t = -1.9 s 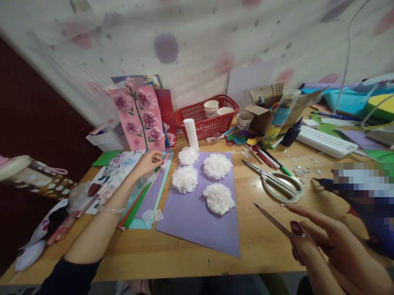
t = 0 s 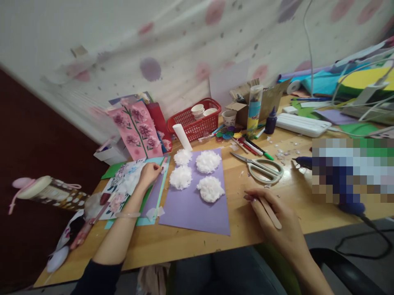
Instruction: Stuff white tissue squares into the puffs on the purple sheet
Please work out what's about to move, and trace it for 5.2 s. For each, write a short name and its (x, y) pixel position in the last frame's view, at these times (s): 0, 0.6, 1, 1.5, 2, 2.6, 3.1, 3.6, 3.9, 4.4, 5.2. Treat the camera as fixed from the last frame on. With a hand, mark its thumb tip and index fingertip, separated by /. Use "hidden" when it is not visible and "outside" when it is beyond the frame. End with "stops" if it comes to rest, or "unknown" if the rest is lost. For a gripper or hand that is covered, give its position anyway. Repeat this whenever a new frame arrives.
pointed wooden stick: (268, 210) (265, 206) (265, 204) (252, 214) (243, 207) (238, 202) (250, 202) (277, 212) (275, 234) (279, 219) (257, 209)
white tissue square: hidden (153, 176) (166, 180) (222, 193) hidden hidden hidden (231, 186) (234, 218) (188, 194) (195, 199)
left hand: (163, 163)/(161, 160) (156, 174)/(152, 166) (170, 184)/(167, 172) (219, 191)/(218, 181) (198, 203)/(195, 186) (201, 209)/(198, 190) (201, 209)/(197, 191) (200, 206)/(197, 192) (231, 208)/(229, 199) (194, 192)/(197, 194) (201, 200)/(193, 193)
right hand: (252, 197)/(245, 194) (248, 198)/(244, 196) (249, 198)/(243, 193) (268, 204)/(247, 217) (243, 191)/(233, 205) (229, 189)/(226, 202) (253, 189)/(240, 201) (292, 196)/(268, 208) (278, 214)/(257, 231) (302, 205)/(281, 223) (258, 194)/(250, 196)

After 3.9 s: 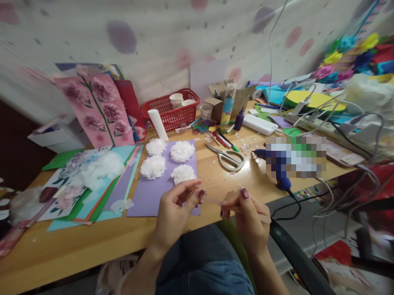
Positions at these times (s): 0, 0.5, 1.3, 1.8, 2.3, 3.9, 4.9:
pointed wooden stick: (237, 209) (240, 197) (226, 190) (204, 181) (229, 170) (177, 168) (177, 168)
blue hot glue gun: (277, 161) (277, 161) (277, 161) (277, 161) (277, 161) (254, 184) (195, 178)
white tissue square: (206, 198) (163, 180) (170, 185) (170, 191) (209, 183) (214, 185) hidden
left hand: (205, 190)/(203, 183) (170, 177)/(172, 181) (176, 185)/(168, 180) (168, 192)/(170, 191) (210, 187)/(212, 179) (178, 170)/(180, 164) (164, 168)/(173, 169)
right hand: (242, 190)/(224, 207) (258, 182)/(243, 198) (227, 177)/(220, 180) (200, 173)/(202, 185) (251, 168)/(241, 171) (235, 182)/(238, 184) (182, 182)/(193, 190)

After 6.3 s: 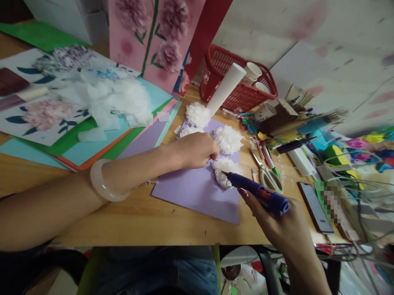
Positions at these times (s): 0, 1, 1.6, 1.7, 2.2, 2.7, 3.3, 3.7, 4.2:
blue hot glue gun: (259, 192) (254, 190) (251, 188) (247, 189) (259, 199) (259, 192) (265, 198) (249, 181) (248, 180)
right hand: (242, 191)/(246, 204) (238, 189)/(240, 200) (233, 187)/(240, 203) (231, 191)/(243, 207) (238, 197)/(247, 212) (243, 194)/(248, 208) (247, 197)/(250, 211) (233, 180)/(243, 199) (229, 182)/(251, 205)

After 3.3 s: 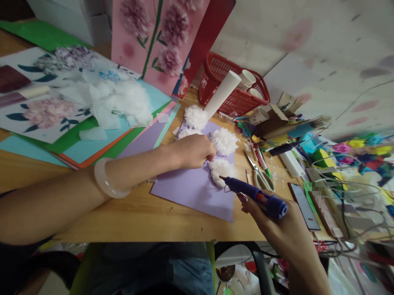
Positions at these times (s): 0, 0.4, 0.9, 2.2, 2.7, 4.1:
blue hot glue gun: (257, 196) (244, 180) (243, 178) (258, 194) (254, 192) (317, 209)
right hand: (241, 195)/(244, 208) (229, 179)/(238, 197) (225, 181)/(245, 202) (240, 193)/(245, 208) (238, 192)/(246, 208) (314, 199)/(296, 204)

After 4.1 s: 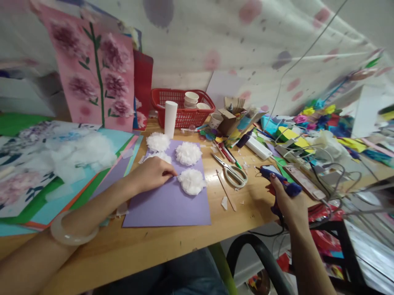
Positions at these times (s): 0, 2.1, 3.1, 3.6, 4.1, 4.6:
pointed wooden stick: (226, 190) (229, 185) (201, 179) (208, 191) (221, 192) (226, 191)
blue hot glue gun: (280, 182) (263, 172) stops
white tissue square: (127, 153) (124, 152) (165, 183) (168, 190) (188, 186) hidden
left hand: (170, 173)/(178, 178) (117, 149)/(117, 152) (161, 177)/(165, 160) (167, 183)/(170, 167) (162, 188)/(164, 172) (176, 182)/(177, 166)
right hand: (270, 175)/(265, 184) (261, 192)/(236, 188) (224, 162)/(205, 174) (235, 174)/(214, 186) (249, 178)/(226, 189) (251, 182)/(232, 190)

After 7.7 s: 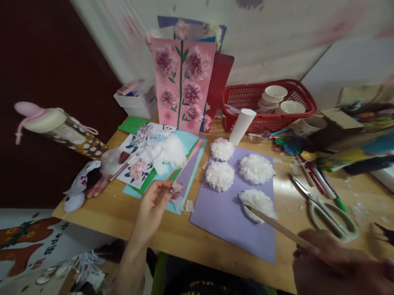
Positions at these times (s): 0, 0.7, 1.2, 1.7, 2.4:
pointed wooden stick: (286, 232) (293, 247) (300, 250) (303, 254) (309, 256)
white tissue square: (177, 189) (241, 222) (251, 229) stops
left hand: (173, 187)/(169, 189) (248, 228)/(238, 204) (251, 229)/(241, 206) (251, 227)/(243, 205) (252, 233)/(246, 207)
right hand: (364, 256)/(314, 264) (360, 248)/(322, 266) (362, 244)/(331, 268) (370, 254)/(332, 274) (390, 263)/(342, 282)

